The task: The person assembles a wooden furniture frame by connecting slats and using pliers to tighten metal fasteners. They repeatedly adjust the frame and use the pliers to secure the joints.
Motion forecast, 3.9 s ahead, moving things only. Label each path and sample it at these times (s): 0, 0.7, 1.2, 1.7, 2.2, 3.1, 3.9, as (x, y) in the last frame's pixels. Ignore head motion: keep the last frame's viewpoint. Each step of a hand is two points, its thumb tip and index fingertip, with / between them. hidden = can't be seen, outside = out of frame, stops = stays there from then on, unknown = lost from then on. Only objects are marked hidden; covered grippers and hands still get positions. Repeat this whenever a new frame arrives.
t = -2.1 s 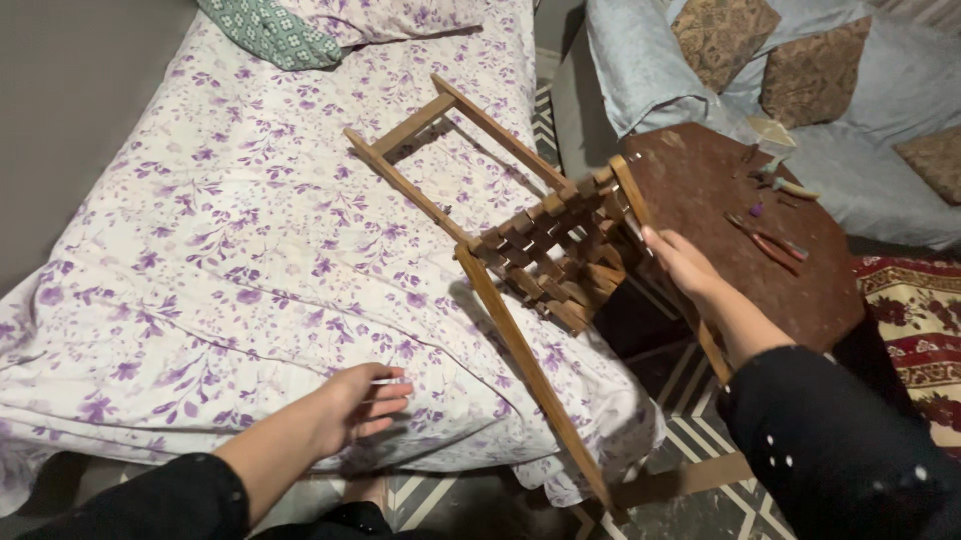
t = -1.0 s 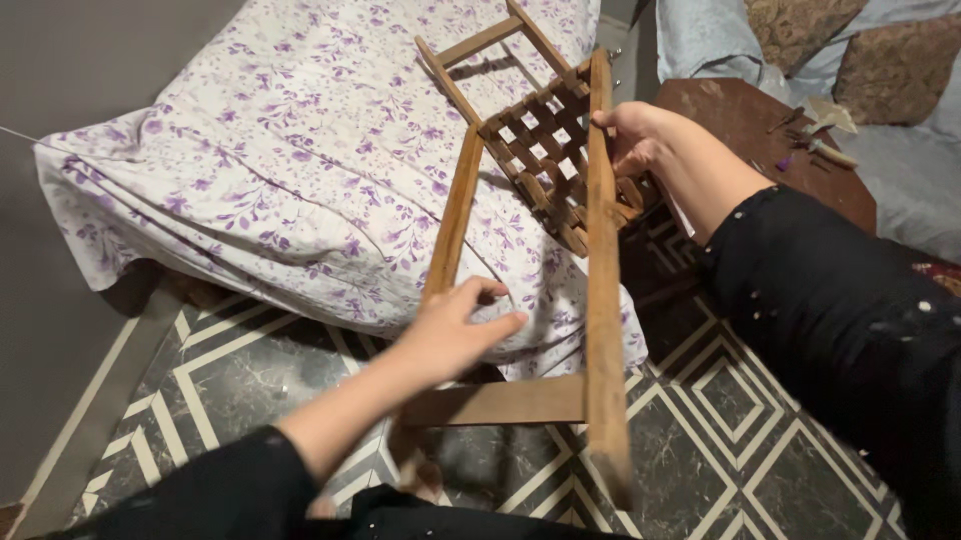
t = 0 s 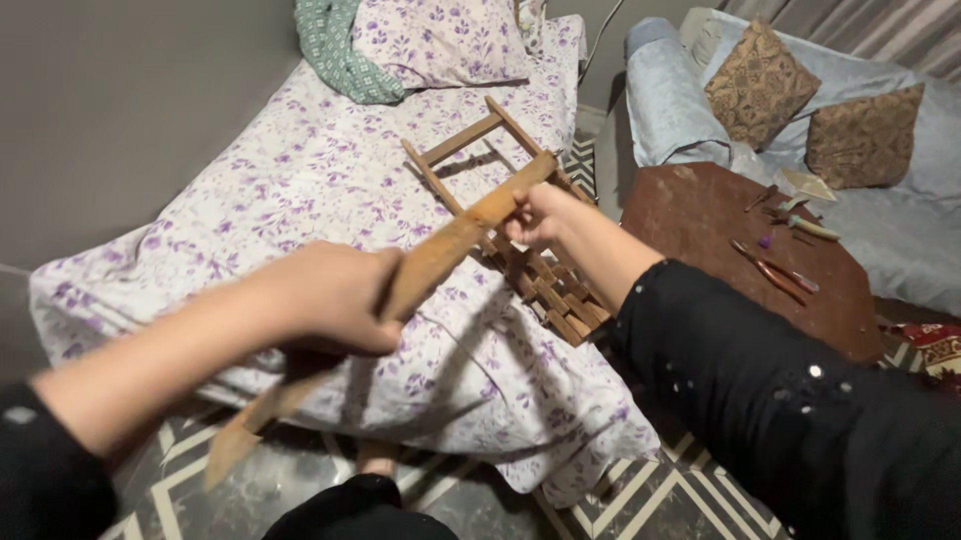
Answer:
wooden folding chair frame with slatted seat: (503, 247) (474, 175) (482, 195) (470, 204) (463, 210) (466, 214) (462, 183)
brown octagonal wooden table: (748, 267) (708, 248) (708, 243) (699, 226) (693, 218) (671, 178) (671, 178)
left hand: (394, 338)/(382, 284) (210, 155)/(255, 121) (196, 163)/(237, 131) (212, 194)/(236, 162) (218, 196)/(235, 162) (230, 201)/(233, 166) (258, 183)/(252, 136)
right hand: (510, 191)/(505, 201) (661, 292)/(638, 299) (654, 311)/(638, 299) (670, 313)/(651, 303) (689, 324)/(685, 321) unknown

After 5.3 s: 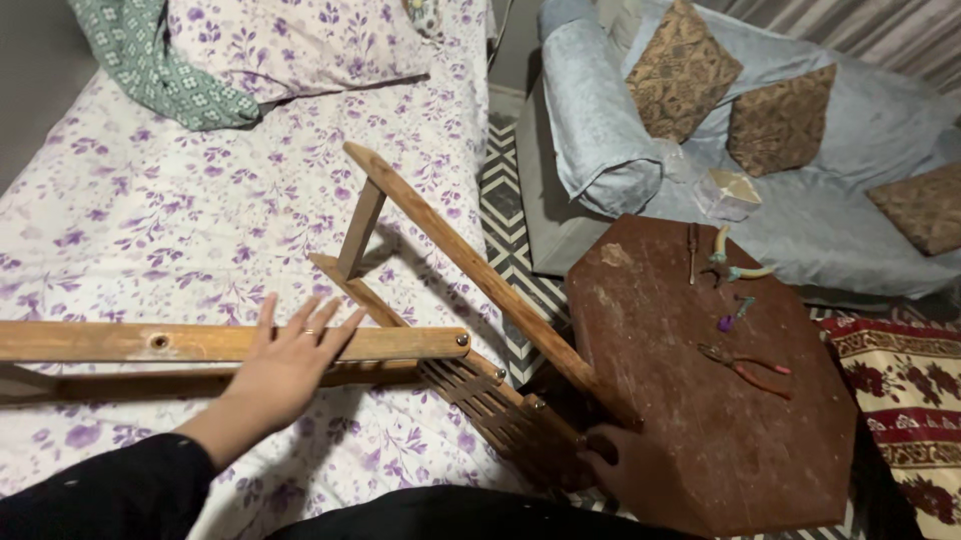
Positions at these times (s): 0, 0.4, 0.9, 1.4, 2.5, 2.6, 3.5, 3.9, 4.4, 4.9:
left hand: (298, 359)/(351, 304) (345, 350)/(378, 289) (386, 344)/(380, 298) (389, 342)/(378, 301) (393, 342)/(383, 301) stops
right hand: (587, 459)/(594, 438) (537, 379)/(521, 351) (453, 323)/(448, 307) (452, 328)/(465, 316) (444, 321)/(470, 319) (444, 327)/(476, 318) (448, 328)/(472, 322) (471, 335)/(474, 320) stops

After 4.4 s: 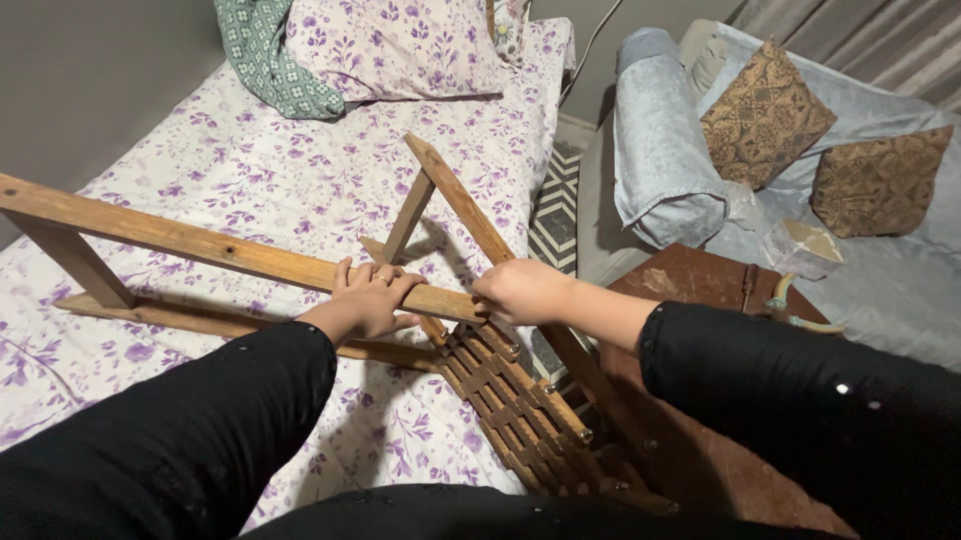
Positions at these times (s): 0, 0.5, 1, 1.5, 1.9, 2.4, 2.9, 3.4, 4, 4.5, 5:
right hand: (485, 310)/(492, 299) (484, 311)/(499, 299) (495, 301)/(497, 296) (483, 310)/(503, 308) (486, 307)/(480, 294) (474, 297)/(493, 301) (489, 304)/(494, 292) (495, 308)/(495, 298) (470, 290)/(501, 310) (487, 300)/(497, 297) (484, 300)/(493, 334)

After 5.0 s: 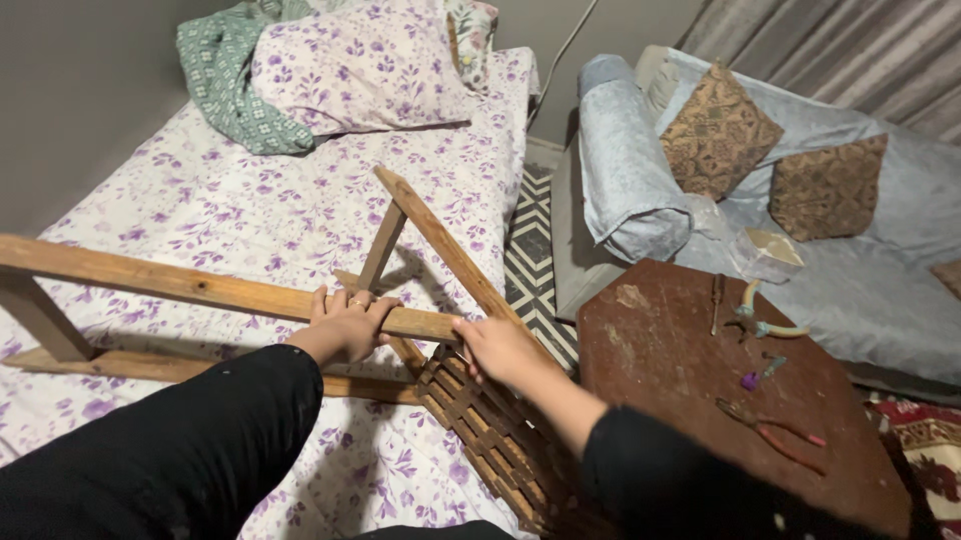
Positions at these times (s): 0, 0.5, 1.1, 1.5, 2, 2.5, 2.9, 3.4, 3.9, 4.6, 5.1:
pliers with teal and cream handles: (754, 318) (754, 318) (754, 318) (754, 318) (754, 318) (760, 323) (750, 330) (759, 327) outside outside (493, 484)
left hand: (389, 338)/(396, 300) (407, 325)/(400, 287) (392, 327)/(390, 286) (448, 367)/(422, 309) (549, 447)/(538, 389) outside/(473, 512) outside/(509, 517) outside outside outside (475, 533)/(461, 476)
right hand: (458, 324)/(468, 357) (628, 515)/(609, 538) outside (746, 528)/(739, 522) (764, 435)/(773, 415) (778, 349)/(763, 317) (762, 343)/(758, 333) (756, 324)/(755, 322) (736, 511)/(709, 532) outside (536, 487)/(521, 478)

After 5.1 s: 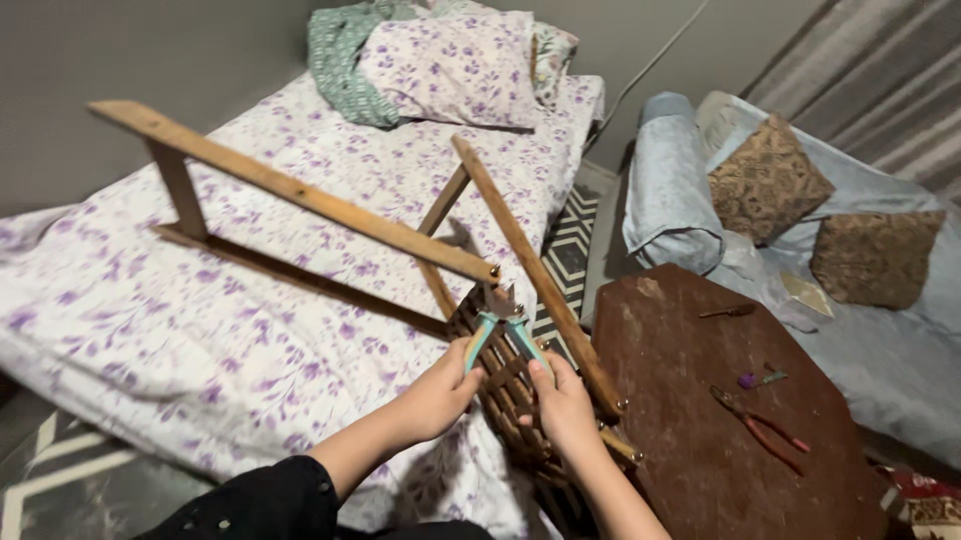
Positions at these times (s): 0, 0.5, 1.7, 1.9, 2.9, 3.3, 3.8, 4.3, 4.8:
pliers with teal and cream handles: (503, 328) (491, 297) (507, 281) (528, 270) (520, 216) (516, 214) (516, 215) (517, 205) (517, 197)
left hand: (482, 369)/(479, 337) (482, 334)/(479, 308) (499, 328)/(495, 296) (515, 309)/(527, 308) (518, 192)/(514, 197) (519, 187)/(516, 189) (518, 202)/(528, 185) (514, 246)/(520, 169) (515, 233)/(528, 169)
right hand: (534, 361)/(524, 360) (513, 330)/(508, 334) (535, 305)/(537, 295) (550, 268)/(555, 256) (532, 201)/(544, 204) (532, 199)/(544, 202) (531, 206)/(540, 203) (529, 217)/(528, 166) (514, 213)/(515, 137)

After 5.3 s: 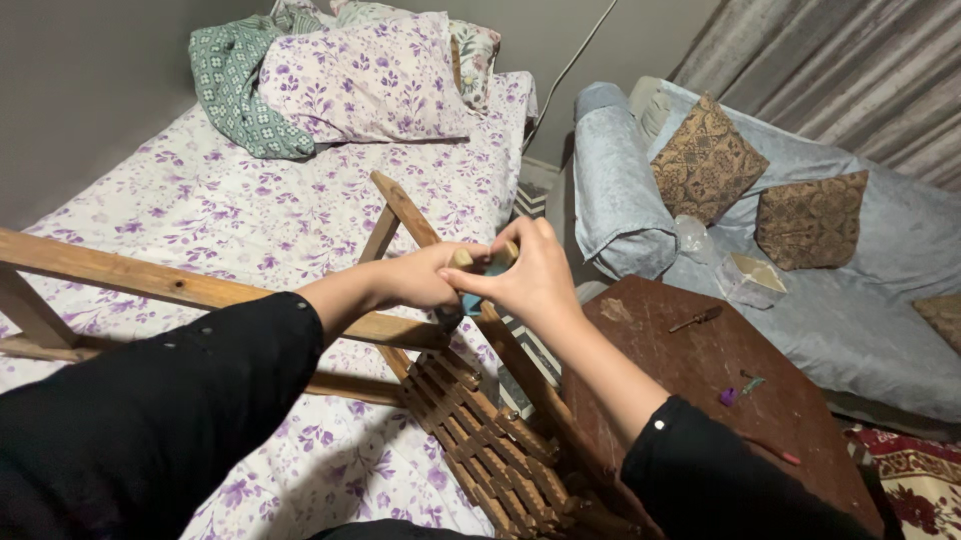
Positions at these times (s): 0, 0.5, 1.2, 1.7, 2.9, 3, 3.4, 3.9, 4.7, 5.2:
wooden folding chair frame with slatted seat: (432, 382) (432, 382) (432, 382) (424, 382) (413, 386) (411, 386) (412, 382) (419, 378) (438, 371) (432, 368)
pliers with teal and cream handles: (473, 288) (479, 289) (482, 286) (482, 302) (466, 303) (469, 301) (476, 293) (480, 290) (496, 294) (494, 305)
left hand: (455, 308)/(502, 269) (457, 297)/(493, 263) (309, 339)/(319, 263) (287, 334)/(279, 290) (295, 330)/(288, 287) (295, 328)/(289, 287) (297, 326)/(290, 286) (302, 323)/(295, 282) (319, 320)/(310, 279) (314, 314)/(305, 276)
right hand: (449, 281)/(503, 252) (489, 304)/(461, 224) (507, 302)/(486, 225) (470, 288)/(524, 280) (471, 314)/(486, 243) (476, 312)/(491, 248) (472, 298)/(508, 251) (477, 286)/(527, 259) (495, 283)/(540, 269) (500, 297)/(544, 278)

